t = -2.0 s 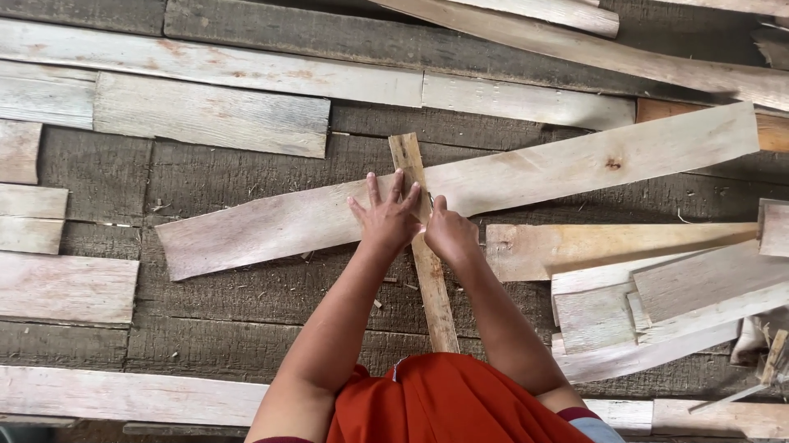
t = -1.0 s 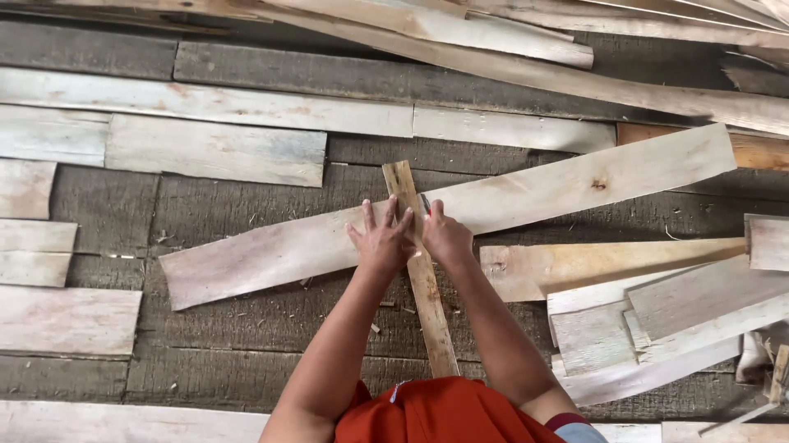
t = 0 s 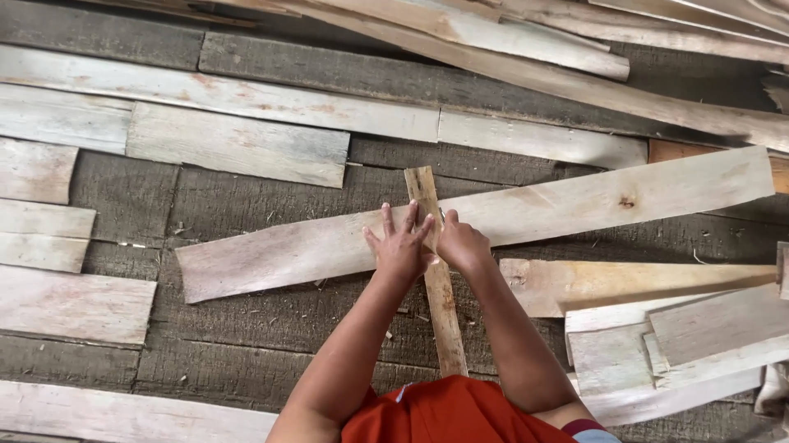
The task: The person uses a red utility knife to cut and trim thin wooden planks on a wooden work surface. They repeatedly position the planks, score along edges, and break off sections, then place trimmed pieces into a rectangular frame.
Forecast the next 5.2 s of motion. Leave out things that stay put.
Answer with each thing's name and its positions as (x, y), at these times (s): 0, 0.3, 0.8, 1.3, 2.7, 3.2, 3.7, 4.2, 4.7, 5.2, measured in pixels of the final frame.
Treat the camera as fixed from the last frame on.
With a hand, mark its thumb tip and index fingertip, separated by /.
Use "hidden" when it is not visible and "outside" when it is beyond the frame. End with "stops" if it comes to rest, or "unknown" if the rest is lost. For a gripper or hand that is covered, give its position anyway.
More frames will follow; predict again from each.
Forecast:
red utility knife: (443, 218) (444, 232) (452, 270) (447, 211) (450, 259) (472, 315) (482, 274) (519, 260) (534, 256) (538, 253)
right hand: (441, 234)/(446, 230) (444, 252)/(449, 248) (458, 293)/(458, 284) (446, 227)/(453, 224) (452, 280)/(455, 272) (457, 286)/(458, 283) (485, 249)/(492, 253) (529, 236)/(538, 241) (545, 239)/(545, 243) (551, 227)/(575, 234)

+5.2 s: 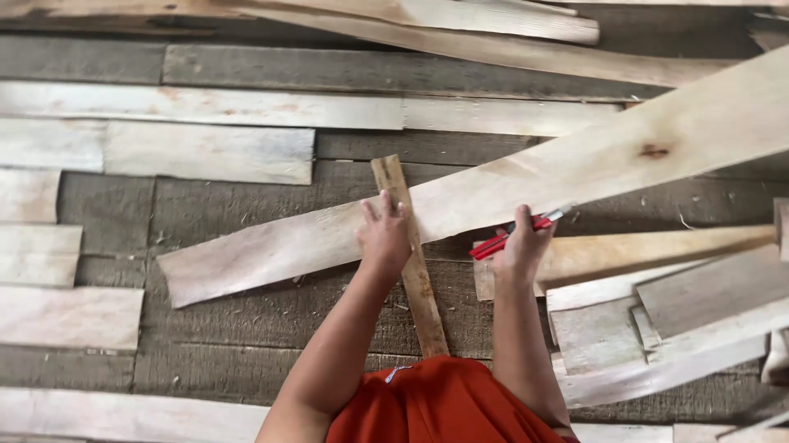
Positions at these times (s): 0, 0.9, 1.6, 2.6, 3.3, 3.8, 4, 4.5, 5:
red utility knife: (513, 235) (559, 256) (423, 214) hidden (451, 276) (444, 388) (443, 412) (399, 363) (416, 329)
narrow wooden straightedge stick: (411, 260) (411, 264) (410, 260) (414, 268) (439, 239) stops
pale thin veneer plank: (456, 203) (270, 255) (270, 255) (267, 257) (279, 238) (351, 326) (362, 308) (397, 249) (379, 271)
left hand: (408, 251)/(400, 212) (403, 250)/(399, 213) (401, 247)/(398, 210) (404, 257)/(393, 212) (356, 251)/(363, 228) (422, 388)/(454, 371) (397, 402)/(444, 405) (312, 307)/(324, 286) (303, 280)/(299, 269)
right hand: (523, 208)/(551, 212) (552, 243)/(574, 243) (418, 217)/(426, 217) (397, 292)/(425, 271) (435, 251)/(446, 246) (419, 299)/(405, 298) (425, 326)/(420, 316) (376, 345)/(392, 326) (406, 303)/(420, 302)

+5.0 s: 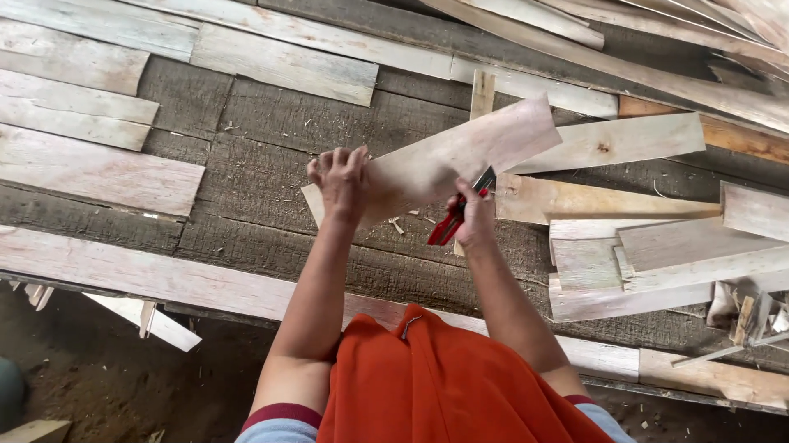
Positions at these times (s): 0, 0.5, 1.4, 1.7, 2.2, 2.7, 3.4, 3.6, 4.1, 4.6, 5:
red utility knife: (459, 209) (407, 233) (479, 219) (499, 245) (470, 210) (469, 214) (467, 225) (465, 223) (498, 218) (480, 196) (480, 217)
narrow wooden straightedge stick: (475, 162) (475, 162) (470, 153) (471, 157) (468, 147) (468, 147) (468, 147) (468, 147) (471, 148) (451, 153) (473, 171)
pale thin veneer plank: (432, 165) (372, 182) (367, 182) (364, 186) (359, 188) (358, 191) (354, 197) (354, 197) (355, 198) (379, 210) (385, 213)
left hand: (364, 166)/(364, 154) (356, 209)/(382, 174) (368, 205)/(391, 174) (364, 212)/(386, 181) (406, 205)/(395, 173) (403, 214)/(394, 177) (410, 225)/(403, 184) (410, 223)/(403, 184) (391, 237)/(388, 180) (423, 247)/(419, 190) (415, 239)/(407, 192)
right hand: (457, 182)/(465, 189) (396, 204)/(407, 210) (478, 230)/(485, 217) (486, 234)/(483, 231) (448, 213)/(447, 181) (444, 219)/(445, 180) (442, 229)/(443, 201) (439, 227)/(443, 199) (477, 200)/(490, 185) (466, 198)/(468, 178) (456, 216)/(479, 197)

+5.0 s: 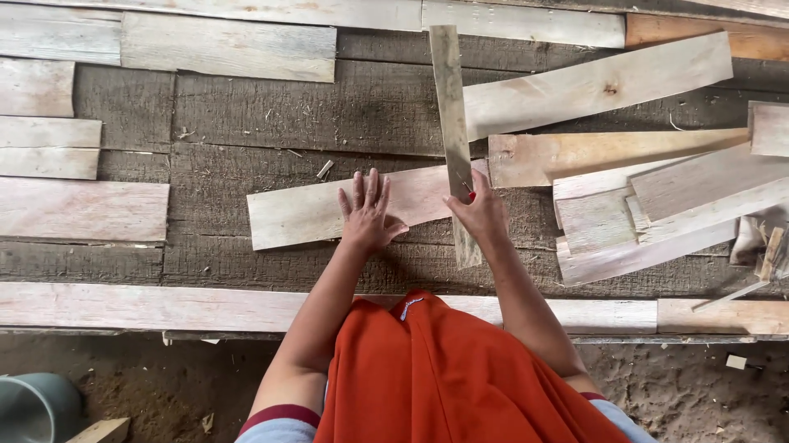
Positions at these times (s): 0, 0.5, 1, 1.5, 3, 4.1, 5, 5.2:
red utility knife: (471, 197) (436, 244) (444, 198) (479, 176) (432, 194) (442, 129) (421, 139) (425, 141)
narrow wooden straightedge stick: (456, 146) (402, 182) (425, 162) (479, 128) (398, 140) stops
pale thin veneer plank: (367, 206) (369, 203) (363, 203) (351, 151) (362, 133) stops
left hand: (404, 229)/(388, 179) (389, 214)/(388, 177) (385, 179)/(388, 174) (364, 130)/(373, 121) (397, 142)/(386, 112) stops
right hand: (444, 200)/(467, 173) (400, 235)/(420, 199) (416, 203)/(433, 175) (452, 169)/(475, 157) (394, 188)/(417, 148) (433, 101)/(433, 102) (397, 106)/(405, 106) (393, 104)/(404, 106)

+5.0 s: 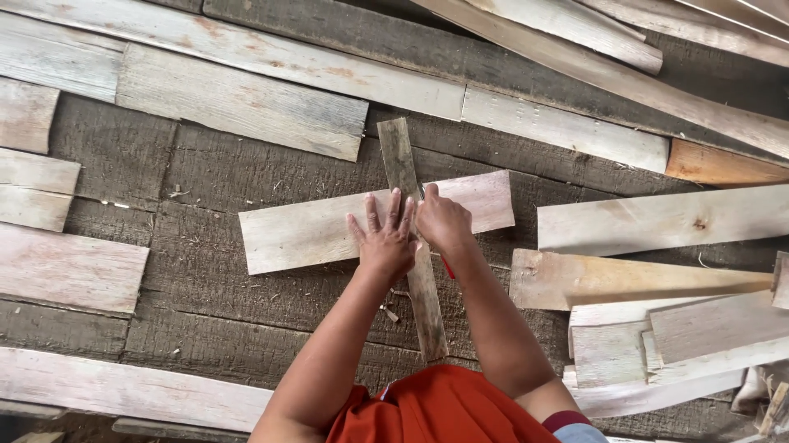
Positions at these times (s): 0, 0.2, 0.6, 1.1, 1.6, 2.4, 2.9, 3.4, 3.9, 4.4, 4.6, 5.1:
red utility knife: (440, 244) (444, 249) (445, 257) (453, 298) (459, 310) (452, 287) (448, 273) (453, 308) (461, 335) (442, 251) (441, 251) (444, 273)
right hand: (421, 205)/(429, 202) (418, 204)/(427, 203) (412, 214)/(425, 218) (436, 263)/(437, 252) (439, 262)/(445, 262) (415, 202)/(424, 200) (418, 224)/(425, 224) (432, 263)/(437, 255) (440, 292)/(444, 277) (420, 202)/(429, 200) (416, 202)/(426, 199) (420, 234)/(427, 230)

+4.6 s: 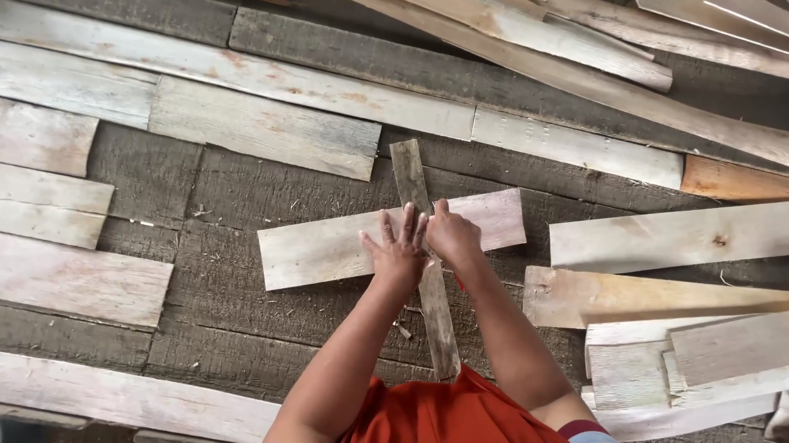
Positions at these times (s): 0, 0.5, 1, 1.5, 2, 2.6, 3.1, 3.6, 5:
red utility knife: (455, 268) (458, 290) (461, 311) (465, 332) (467, 350) (467, 350) (456, 334) (470, 305) (444, 260)
small pinkish veneer piece: hidden hidden hidden hidden hidden (459, 231) (525, 232) stops
right hand: (429, 220)/(439, 217) (433, 251)/(440, 248) (443, 279)/(449, 273) (451, 330)/(465, 326) (497, 242)/(519, 224) (483, 247)/(477, 240) (446, 350)/(457, 315) (451, 257)/(453, 263) (439, 260)/(445, 247)

